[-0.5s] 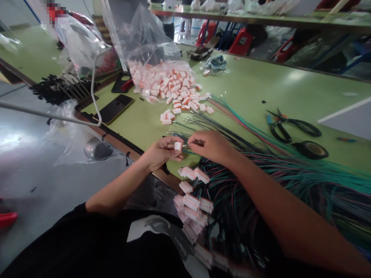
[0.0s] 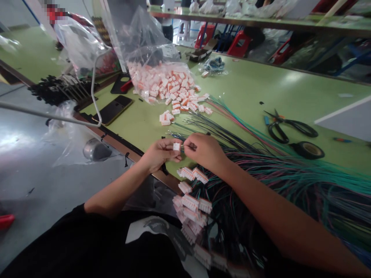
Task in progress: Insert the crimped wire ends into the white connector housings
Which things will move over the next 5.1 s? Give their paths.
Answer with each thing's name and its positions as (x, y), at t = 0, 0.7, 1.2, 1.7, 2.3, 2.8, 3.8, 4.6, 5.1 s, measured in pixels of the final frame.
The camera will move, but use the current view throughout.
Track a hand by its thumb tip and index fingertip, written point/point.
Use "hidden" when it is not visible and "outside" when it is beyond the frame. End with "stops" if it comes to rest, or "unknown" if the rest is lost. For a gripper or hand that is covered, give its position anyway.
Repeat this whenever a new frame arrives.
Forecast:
thin crimped wire: hidden hidden hidden hidden (272, 131) (246, 136) (186, 146) (186, 148) (185, 151)
left hand: (181, 154)/(182, 144) (183, 154)/(184, 145) (188, 159)/(186, 150) (189, 161)/(186, 153) (187, 160)/(185, 150) (185, 157)/(184, 147) (182, 154)/(182, 145) (182, 154)/(184, 144) (184, 157)/(186, 148)
right hand: (188, 147)/(188, 151) (186, 147)/(185, 150) (194, 141)/(191, 145) unknown

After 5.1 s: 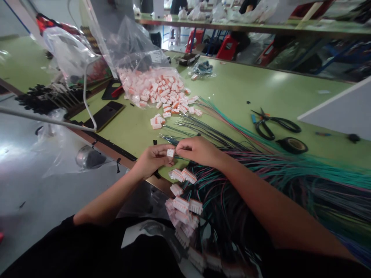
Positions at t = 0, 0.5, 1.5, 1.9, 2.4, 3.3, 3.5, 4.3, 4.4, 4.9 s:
white connector housing: (170, 153) (171, 154) (170, 151) (170, 150) (170, 152) (171, 153) (172, 153) (174, 160) (175, 164) (184, 183)
reddish crimped wire: hidden (251, 131) (243, 109) (179, 141) (178, 147) (175, 151) (176, 152) hidden hidden hidden
left hand: (175, 159)/(176, 150) (174, 160)/(175, 151) (174, 156)/(174, 148) (173, 155)/(172, 148) (173, 156)/(172, 150) (173, 156)/(173, 151) (174, 156)/(174, 151) (175, 164)/(178, 158) (176, 168)/(178, 163) (184, 188)/(188, 181)
right hand: (180, 148)/(179, 152) (254, 133)/(250, 136) (248, 109)/(246, 110) (184, 143)/(179, 142) (182, 144)/(181, 147) (179, 150)/(179, 156) (178, 150)/(178, 155) (189, 140)/(189, 145) (189, 144)/(188, 148) (186, 149)/(185, 151)

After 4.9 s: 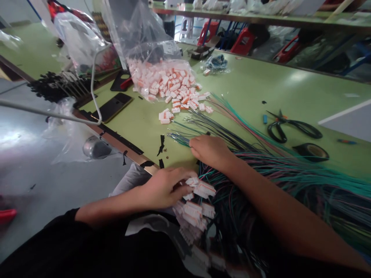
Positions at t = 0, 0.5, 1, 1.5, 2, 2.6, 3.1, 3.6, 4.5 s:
white connector housing: (192, 181) (179, 169) stops
white connector housing: (165, 121) (165, 121) (166, 120) (160, 134) (157, 145) (169, 151) (168, 150) (169, 150) (172, 151)
dark crimped wire: hidden (186, 146) (179, 149) (178, 147) (180, 149) (178, 153) stops
left hand: (191, 187)/(196, 180) (155, 134)/(160, 129) (167, 125)/(168, 113) (162, 139)/(160, 133) (161, 149)/(167, 139) (173, 158)/(174, 141) (174, 158)/(172, 144) (176, 156)/(175, 143) (180, 157)/(179, 146)
right hand: (195, 147)/(193, 149) (193, 150)/(190, 152) (186, 152)/(184, 154) (181, 150)/(177, 150) (182, 152)/(179, 151) (182, 153)/(183, 156) (185, 154)/(186, 158) stops

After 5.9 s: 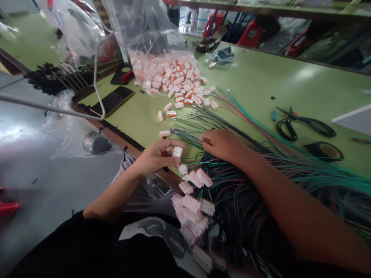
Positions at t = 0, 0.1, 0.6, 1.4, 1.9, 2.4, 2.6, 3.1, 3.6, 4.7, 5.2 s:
blue crimped wire: hidden hidden (192, 138) (188, 135) (183, 148) (182, 149) (182, 149) (185, 152) (189, 159) stops
green crimped wire: hidden hidden hidden hidden hidden hidden hidden hidden (206, 130) (201, 126) (217, 118)
left hand: (182, 161)/(182, 148) (182, 162)/(183, 149) (183, 162)/(185, 150) (183, 154)/(180, 142) (182, 153)/(179, 141) (186, 154)/(181, 142) (187, 154)/(181, 144) (187, 159)/(183, 148) (184, 161)/(185, 151) stops
right hand: (205, 142)/(203, 147) (205, 143)/(204, 148) (199, 142)/(197, 144) (193, 137)/(186, 136) (191, 147)/(189, 152) (186, 150)/(188, 156) (186, 150)/(186, 155) (191, 145)/(190, 148) (211, 134)/(208, 133) (204, 128)/(199, 127) (217, 119)/(220, 121)

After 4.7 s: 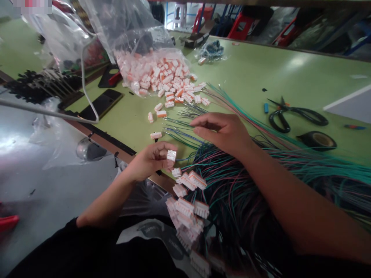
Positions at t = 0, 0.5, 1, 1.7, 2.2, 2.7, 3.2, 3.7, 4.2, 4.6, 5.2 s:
white connector housing: (171, 155) (170, 153) (170, 154) (169, 151) (171, 157) (173, 163) (168, 149) (166, 148) (166, 148) (166, 148) (168, 153)
green crimped wire: (190, 125) (204, 116) (196, 127) (190, 129) (189, 136) (186, 139) (181, 145) (178, 151) (176, 151) (174, 151) (173, 155)
left hand: (176, 162)/(176, 151) (175, 161)/(174, 150) (174, 161)/(175, 150) (174, 157)/(173, 148) (175, 165)/(176, 155) (175, 169)/(179, 160) (173, 155)/(173, 145) (173, 154)/(169, 144) (174, 154)/(169, 145) (174, 154)/(169, 145) (179, 159)/(173, 153)
right hand: (193, 127)/(188, 126) (205, 117)/(209, 119) (199, 124)/(199, 129) (192, 130)/(193, 134) (192, 132)/(192, 137) (190, 137)/(189, 141) (185, 142)/(187, 147) (186, 147)/(186, 152) (183, 149)/(183, 155) (181, 152)/(180, 155) (176, 155)/(176, 159)

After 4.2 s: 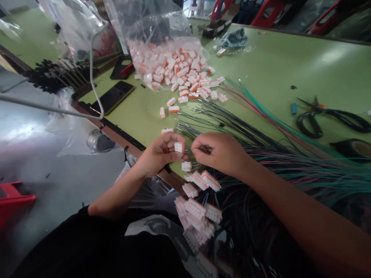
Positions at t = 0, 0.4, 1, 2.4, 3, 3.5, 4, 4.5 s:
gray crimped wire: hidden hidden hidden (247, 122) (233, 126) (227, 115) (190, 149) (190, 148)
left hand: (187, 154)/(182, 144) (188, 154)/(182, 144) (192, 160)/(186, 152) (187, 155)/(184, 146) (186, 153)/(183, 143) stops
right hand: (197, 149)/(197, 155) (194, 152)/(193, 155) (188, 154)/(188, 159) (253, 119)/(248, 118) (237, 128)/(237, 133) (228, 120)/(224, 115) (200, 145)/(197, 151) (201, 147)/(201, 153)

